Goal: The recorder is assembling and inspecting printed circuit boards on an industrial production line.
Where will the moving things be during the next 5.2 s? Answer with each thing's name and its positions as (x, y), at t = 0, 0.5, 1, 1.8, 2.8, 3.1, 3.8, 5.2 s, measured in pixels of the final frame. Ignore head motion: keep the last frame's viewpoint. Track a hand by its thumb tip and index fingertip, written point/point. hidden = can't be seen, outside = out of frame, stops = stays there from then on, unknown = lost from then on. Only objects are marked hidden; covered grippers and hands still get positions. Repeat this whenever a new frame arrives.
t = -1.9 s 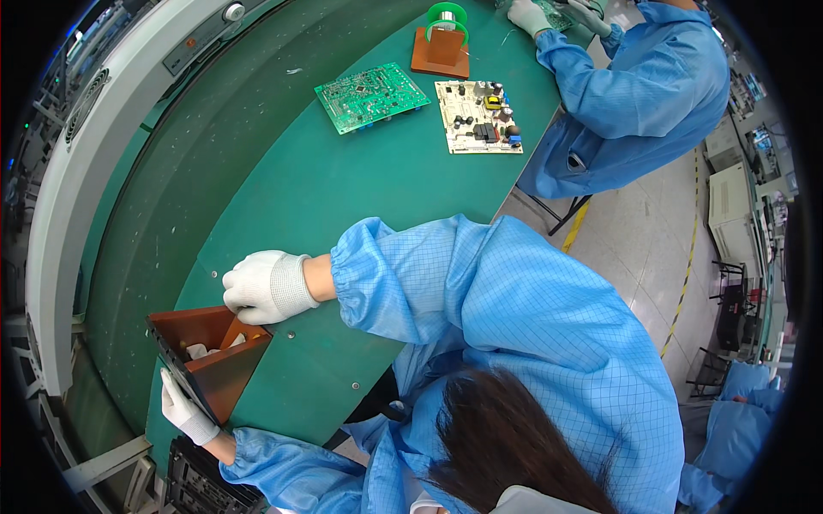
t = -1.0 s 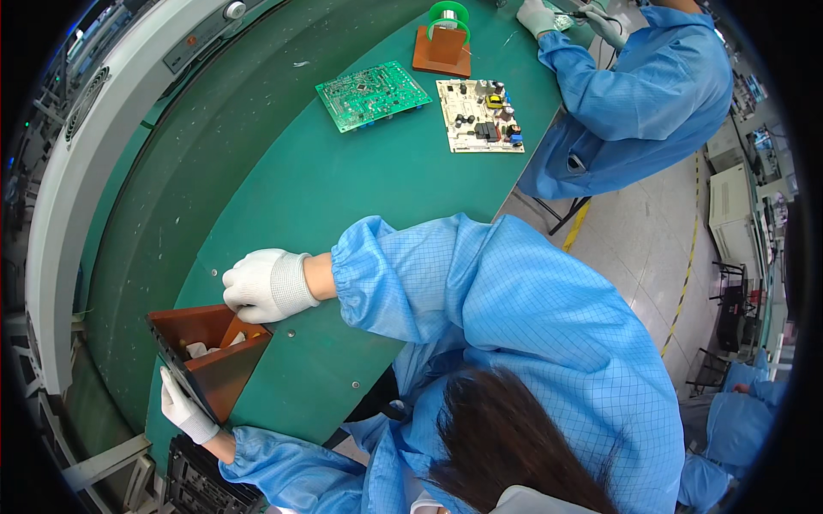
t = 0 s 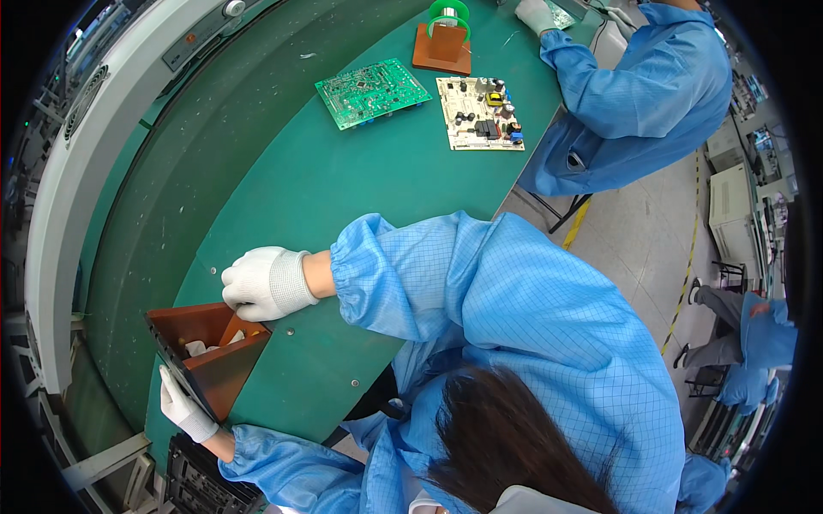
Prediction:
left hand: (159, 372)/(168, 362) (160, 370)/(171, 362) (160, 371)/(169, 362) (160, 371)/(168, 360) (165, 365)/(187, 374) (164, 367)/(186, 376) (169, 365)/(185, 367) (179, 349)/(187, 346)
right hand: (244, 310)/(248, 308) (244, 310)/(247, 307) (243, 311)/(247, 308) (243, 312)/(247, 308) (246, 311)/(252, 305) (247, 313)/(251, 307) (247, 311)/(251, 306) (261, 290)/(239, 284)

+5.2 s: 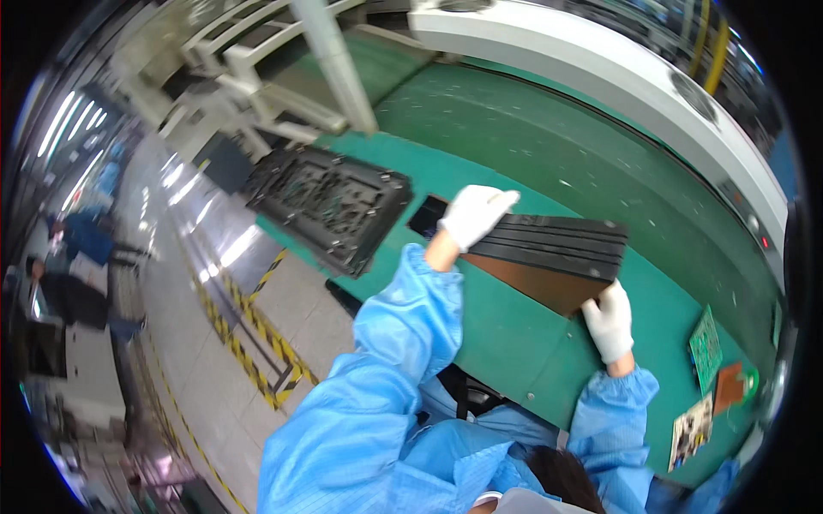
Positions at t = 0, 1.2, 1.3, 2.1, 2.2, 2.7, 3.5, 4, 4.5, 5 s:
green circuit board: (705, 350) (705, 350) (705, 350) (705, 350) (705, 350) (699, 335) (685, 232) (684, 213) stops
left hand: (504, 201)/(499, 206) (477, 179)/(468, 200) (477, 179)/(468, 200) (475, 175)/(467, 196) (472, 175)/(465, 196) (473, 179)/(465, 196) (475, 182)/(465, 197) (474, 178)/(465, 196) (461, 169)/(458, 184) (458, 168)/(456, 175)
right hand: (582, 294)/(583, 272) (585, 269)/(586, 272) (584, 269)/(586, 273) (582, 272)/(585, 275) (612, 263)/(614, 267) (699, 340)/(716, 354) (705, 240)/(698, 244) (700, 232)/(693, 231) (677, 424)/(703, 447) (676, 418)/(697, 439)

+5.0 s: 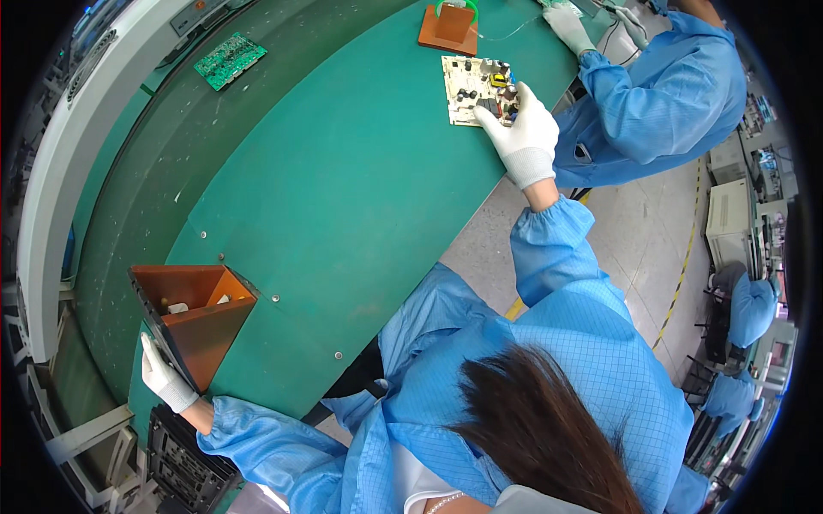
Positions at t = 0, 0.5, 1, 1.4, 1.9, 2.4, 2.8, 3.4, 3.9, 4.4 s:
green circuit board: (230, 62) (230, 62) (230, 62) (230, 62) (230, 62) (230, 62) (230, 62) (230, 62) (243, 42) (256, 41)
cream circuit board with components: (481, 91) (455, 104) (439, 104) (291, 101) (189, 146) (189, 141) (193, 143) (279, 156) (287, 158) (287, 158)
left hand: (142, 339)/(152, 333) (141, 338)/(159, 343) (142, 339)/(159, 341) (148, 335)/(168, 339) (147, 329)/(170, 333) (147, 333)/(169, 337) (147, 334)/(168, 337) (147, 332)/(169, 336) (148, 338)/(169, 342) (146, 342)/(168, 346)
right hand: (476, 112)/(522, 84) (475, 119)/(493, 81) (458, 116)/(471, 76) (324, 84)/(302, 100) (193, 158)/(190, 138) (203, 161)/(178, 149) (203, 165)/(177, 153) (274, 171)/(256, 153) (240, 67)/(260, 21) (273, 48)/(289, 6)

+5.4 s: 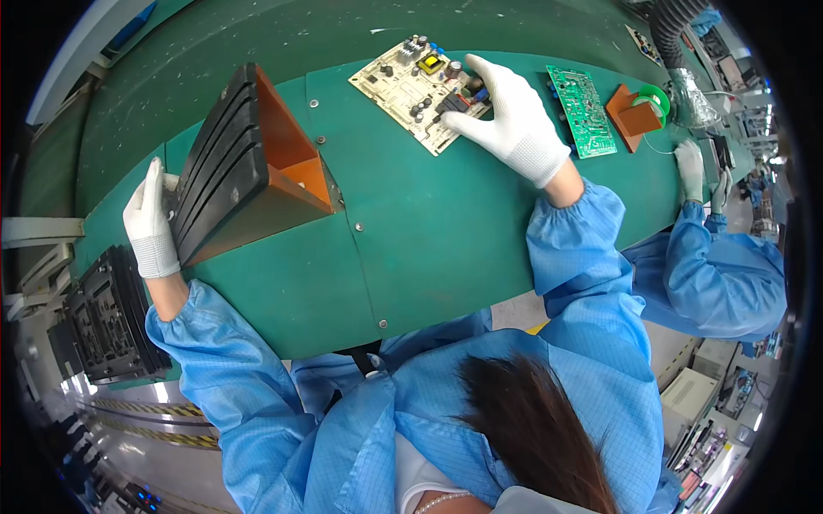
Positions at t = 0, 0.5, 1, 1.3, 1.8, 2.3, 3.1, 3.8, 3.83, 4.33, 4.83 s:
green circuit board: (580, 112) (580, 112) (580, 112) (580, 112) (580, 112) (580, 112) (572, 97) (569, 86) (569, 83) (578, 74) hidden
cream circuit board with components: (419, 93) (415, 96) (424, 94) (422, 94) (419, 91) (419, 93) (456, 102) stops
right hand: (449, 118)/(473, 59) (448, 116)/(458, 57) (463, 105)/(480, 55) (452, 117)/(469, 61) (458, 112)/(462, 48) (460, 117)/(465, 52) (545, 124)/(588, 93) (550, 120)/(600, 72) (552, 119)/(600, 69) (555, 119)/(613, 58) unknown

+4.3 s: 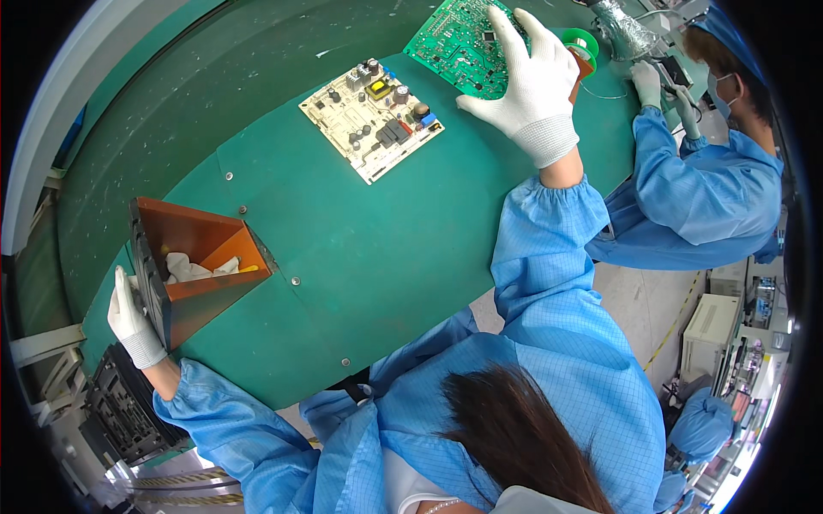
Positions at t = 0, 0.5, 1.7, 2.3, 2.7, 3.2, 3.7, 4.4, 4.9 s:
green circuit board: (467, 46) hidden (454, 50) (486, 61) (482, 63) (489, 73) stops
cream circuit board with components: (372, 120) (372, 120) (372, 120) (372, 120) (372, 120) (356, 122) (391, 95) (408, 99) (408, 99)
left hand: (113, 272)/(136, 279) (112, 273)/(135, 281) (113, 273)/(135, 282) (114, 274)/(136, 279) (119, 272)/(140, 280) (120, 271)/(141, 281) (121, 270)/(143, 279) (136, 244)/(160, 251) (142, 233)/(164, 243)

